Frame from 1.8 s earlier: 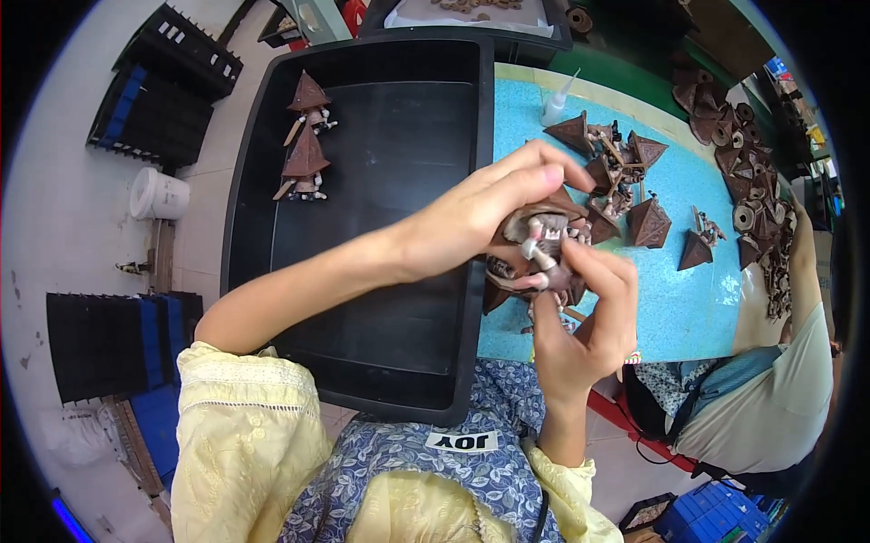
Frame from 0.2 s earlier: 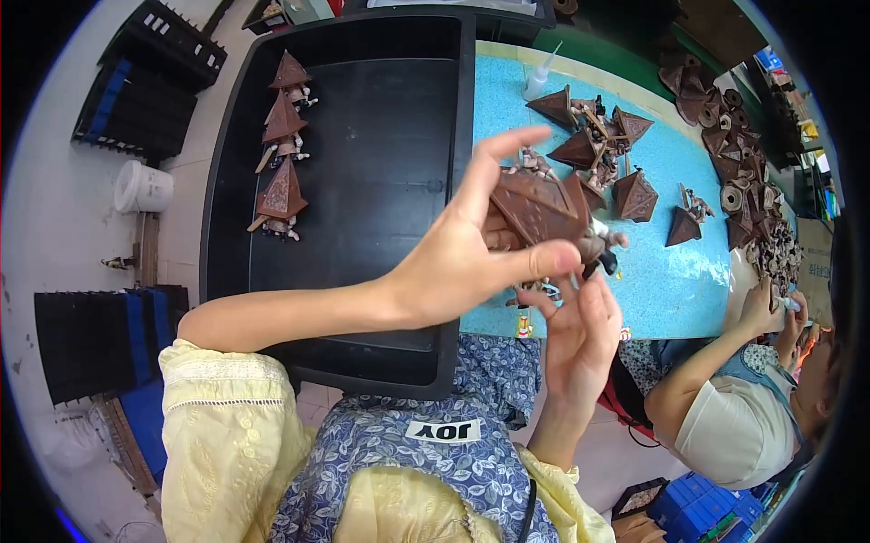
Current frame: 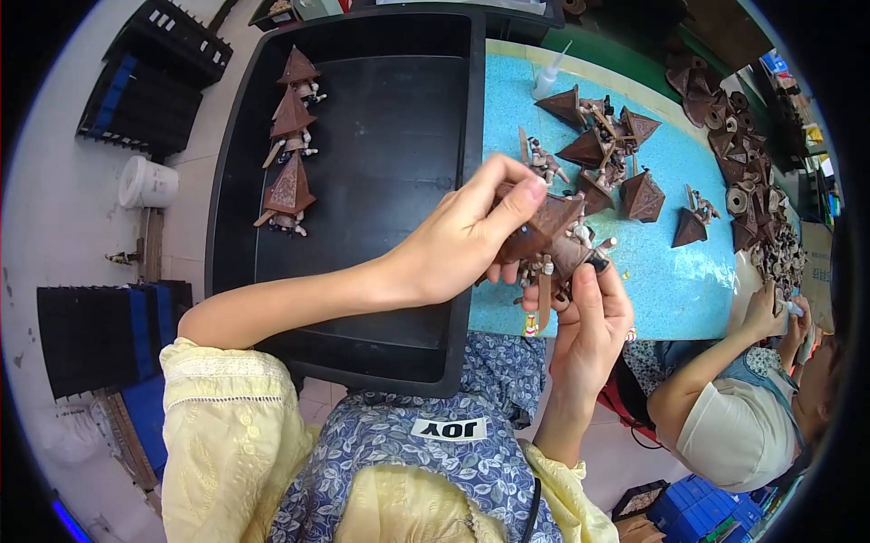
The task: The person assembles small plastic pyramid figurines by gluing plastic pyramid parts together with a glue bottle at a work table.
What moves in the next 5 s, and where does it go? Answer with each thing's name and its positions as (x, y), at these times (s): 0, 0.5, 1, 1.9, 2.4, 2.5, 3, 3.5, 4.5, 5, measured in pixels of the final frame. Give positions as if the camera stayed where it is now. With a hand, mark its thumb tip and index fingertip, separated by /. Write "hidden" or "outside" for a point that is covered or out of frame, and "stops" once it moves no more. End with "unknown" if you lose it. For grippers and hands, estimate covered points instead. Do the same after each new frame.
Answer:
brown pyramid-head figurine: (551, 233) (541, 233) (528, 239) (275, 220) (280, 239) stops
brown pyramid-head figurine: hidden hidden hidden (542, 260) (570, 260) (540, 263) (487, 254) (362, 312) (307, 302) (276, 240)
left hand: (548, 202)/(528, 176) (533, 249)/(557, 145) (519, 257)/(550, 161) (300, 253)/(304, 217) (529, 300)/(515, 256) (552, 205)/(568, 243) (461, 179)/(505, 199) (373, 320)/(365, 285) (314, 312)/(310, 283) (294, 275)/(304, 250)
right hand: (575, 269)/(564, 248) (568, 283)/(552, 254) (526, 290)/(551, 271) (547, 287)/(599, 252) (571, 295)/(636, 297) (529, 328)/(562, 327) (478, 315)/(517, 282) (390, 364)/(408, 348) (481, 300)/(478, 292) (495, 258)/(504, 207)

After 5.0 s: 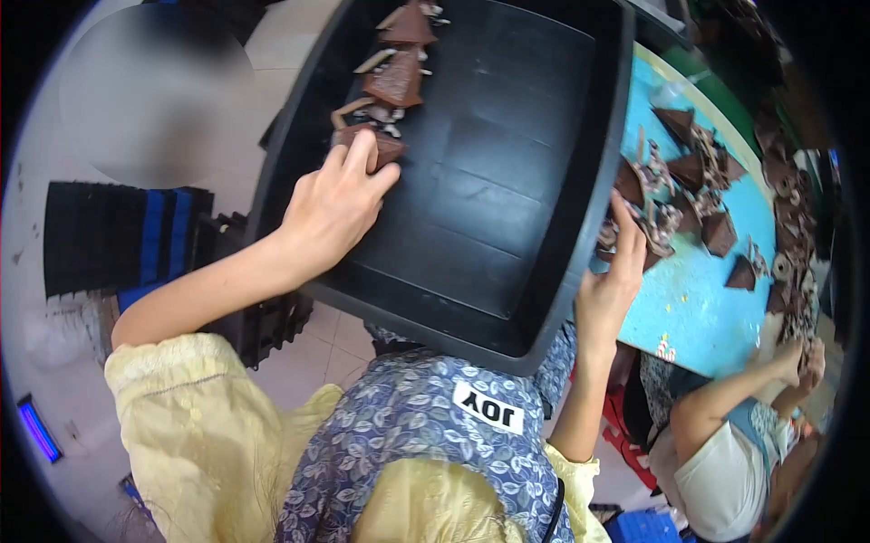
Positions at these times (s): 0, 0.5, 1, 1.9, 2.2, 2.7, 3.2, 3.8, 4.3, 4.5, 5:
brown pyramid-head figurine: (364, 152) (354, 207) (372, 216) (363, 228) stops
brown pyramid-head figurine: (619, 224) (619, 224) (619, 224) (619, 224) (627, 217) (735, 186) (675, 175) (486, 0) outside stops
brown pyramid-head figurine: (658, 238) (658, 238) (658, 238) (658, 238) (658, 238) (658, 238) (658, 238) (658, 238) (669, 263) (701, 283) (663, 209)
left hand: (368, 197)/(391, 173) (347, 248)/(332, 193) (366, 256)/(339, 206) (446, 132)/(457, 83) (470, 105)/(493, 63) (702, 225)/(719, 179) (637, 78)/(660, 111) (508, 27)/outside (606, 90)/(645, 35) (655, 282)/(721, 274) (664, 145)/(673, 210)
right hand: (587, 243)/(617, 198) (481, 176)/(509, 117) (404, 124)/(381, 121) (627, 275)/(626, 266) (581, 239)/(641, 207) (736, 297)/(746, 273) (617, 232)/(660, 211) (632, 247)/(678, 232) (650, 267)/(686, 254) (691, 290)/(728, 251) (624, 240)/(669, 236)

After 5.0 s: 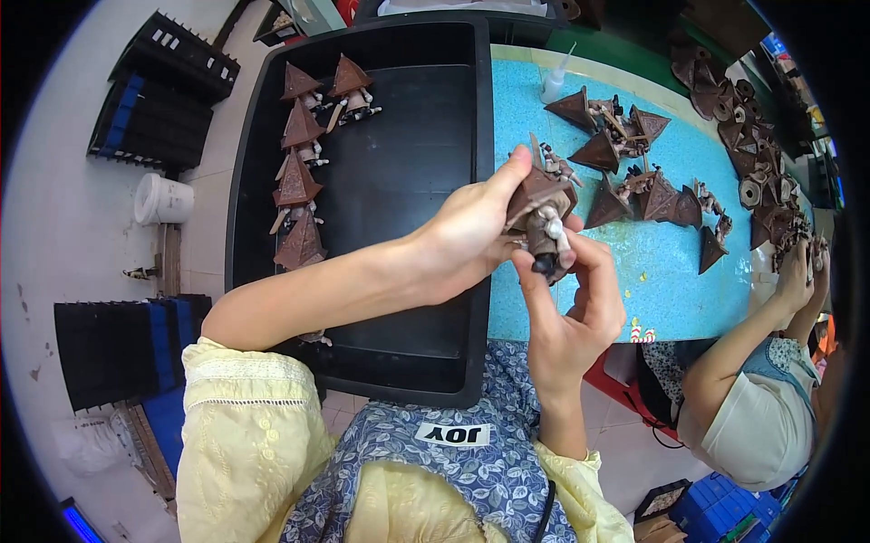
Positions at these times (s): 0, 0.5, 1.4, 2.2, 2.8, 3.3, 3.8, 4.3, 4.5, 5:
brown pyramid-head figurine: (541, 214) (499, 205) (341, 121) stops
brown pyramid-head figurine: (556, 167) (556, 167) (589, 180) (487, 198) (346, 182) stops
brown pyramid-head figurine: (610, 201) (610, 201) (610, 201) (610, 201) (612, 199) (594, 207) (549, 224) (504, 238) (463, 227) (343, 234)
left hand: (525, 150)/(569, 204) (519, 216)/(531, 164) (594, 230)/(603, 167) (497, 197)/(503, 173) (374, 204)/(355, 155) (622, 245)/(615, 203) (529, 176)/(559, 174) (526, 231)/(532, 198) (482, 220)/(477, 194) (374, 254)/(360, 217)
right hand: (516, 259)/(558, 237) (482, 282)/(519, 259) (647, 234)/(615, 199) (488, 273)/(526, 256) (595, 209)/(633, 194) (666, 260)/(673, 230) (575, 274)/(545, 248) (503, 294)/(540, 262) (478, 307)/(515, 271) (622, 254)/(632, 241)

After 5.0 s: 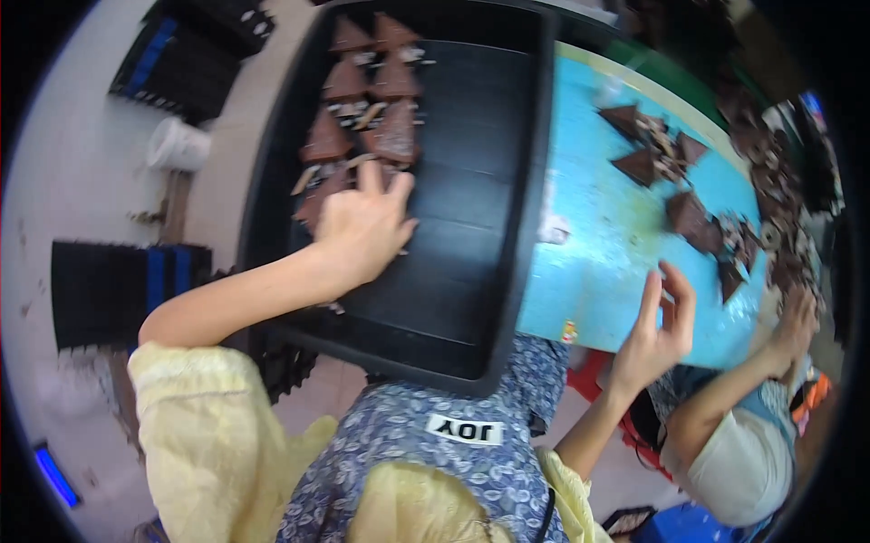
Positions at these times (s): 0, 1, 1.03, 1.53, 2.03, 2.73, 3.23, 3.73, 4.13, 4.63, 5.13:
brown pyramid-head figurine: (381, 197) (410, 193) stops
brown pyramid-head figurine: (639, 166) (594, 247) (596, 245) (594, 246) (388, 277) stops
brown pyramid-head figurine: (685, 213) (685, 213) (685, 213) (685, 213) (685, 213) (692, 229) (629, 198) (606, 228) (599, 233) (601, 238) (559, 162)
left hand: (405, 225)/(397, 184) (611, 157)/(613, 172) (615, 164)/(617, 177) (620, 185)/(621, 207) (389, 274)/(390, 241) (439, 295)/(455, 222) (616, 127)/(646, 184) (594, 161)/(619, 198) (580, 158)/(606, 201) (564, 130)/(595, 162) (550, 179)/(550, 138)
right hand: (654, 271)/(665, 260) (599, 310)/(631, 272) (579, 300)/(605, 266) (565, 295)/(610, 276) (568, 297)/(594, 290) (677, 225)/(703, 212) (661, 272)/(580, 277) (574, 279)/(649, 235) (576, 297)/(575, 276) (556, 292)/(603, 267) (539, 291)/(578, 271)

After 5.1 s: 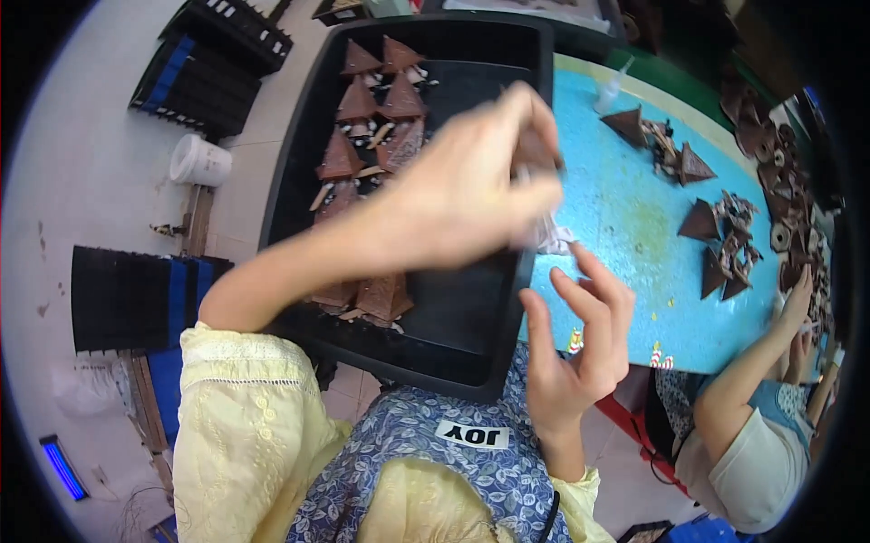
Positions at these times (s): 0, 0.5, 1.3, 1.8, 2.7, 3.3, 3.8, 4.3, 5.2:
brown pyramid-head figurine: (533, 170) (436, 61) (454, 57) stops
brown pyramid-head figurine: (629, 126) (629, 126) (624, 210) (624, 221) (507, 115) (442, 120) (454, 102) stops
brown pyramid-head figurine: (691, 166) (691, 166) (691, 166) (691, 166) (691, 166) (677, 158) (634, 212) (628, 228) (440, 162)
left hand: (536, 187)/(534, 147) (459, 77)/(437, 42) (619, 148)/(631, 170) (621, 150)/(632, 180) (539, 156)/(527, 129) (476, 132)/(461, 79) (647, 157)/(637, 171) (620, 156)/(636, 185) (460, 192)/(454, 151)
right hand: (533, 297)/(567, 275) (664, 213)/(683, 201) (623, 251)/(646, 221) (643, 302)/(659, 259) (562, 276)/(585, 260) (669, 160)/(695, 147) (632, 262)/(701, 224) (603, 274)/(632, 254) (672, 274)/(680, 266)

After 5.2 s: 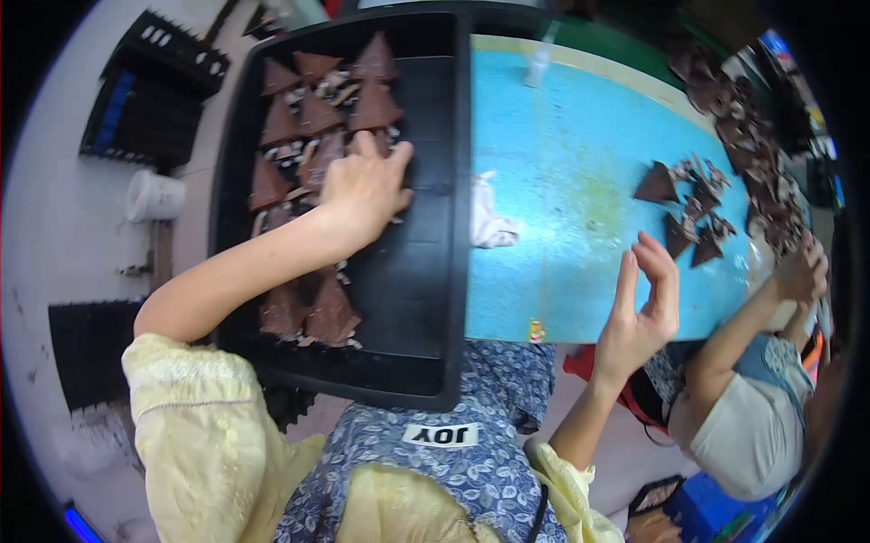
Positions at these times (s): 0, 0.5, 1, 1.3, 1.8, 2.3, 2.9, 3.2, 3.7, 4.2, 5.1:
brown pyramid-head figurine: (659, 183) (627, 177) (576, 205) (559, 214) (555, 234) (379, 245) (383, 236) stops
brown pyramid-head figurine: (678, 235) (678, 235) (678, 235) (678, 235) (678, 235) (678, 235) (618, 243) (605, 218) (575, 246) (424, 272) (379, 331)
brown pyramid-head figurine: (708, 243) (708, 243) (708, 243) (708, 243) (708, 243) (708, 243) (708, 243) (708, 243) (708, 243) (708, 243) (655, 263)
left hand: (402, 195)/(391, 156) (507, 201)/(533, 131) (564, 122)/(594, 170) (529, 136)/(569, 178) (570, 220)/(569, 195) (398, 275)/(392, 233) (562, 264)/(563, 197) (594, 204)/(597, 187) (575, 193)/(598, 213) (434, 190)/(459, 212) (453, 317)/(500, 245)
right hand: (632, 254)/(640, 245) (638, 194)/(649, 195) (577, 255)/(585, 222) (563, 257)/(599, 233) (534, 284)/(570, 276) (632, 263)/(665, 255) (586, 268)/(632, 232) (551, 290)/(634, 249) (593, 292)/(599, 259) (503, 331)/(526, 303) (641, 256)/(661, 232)

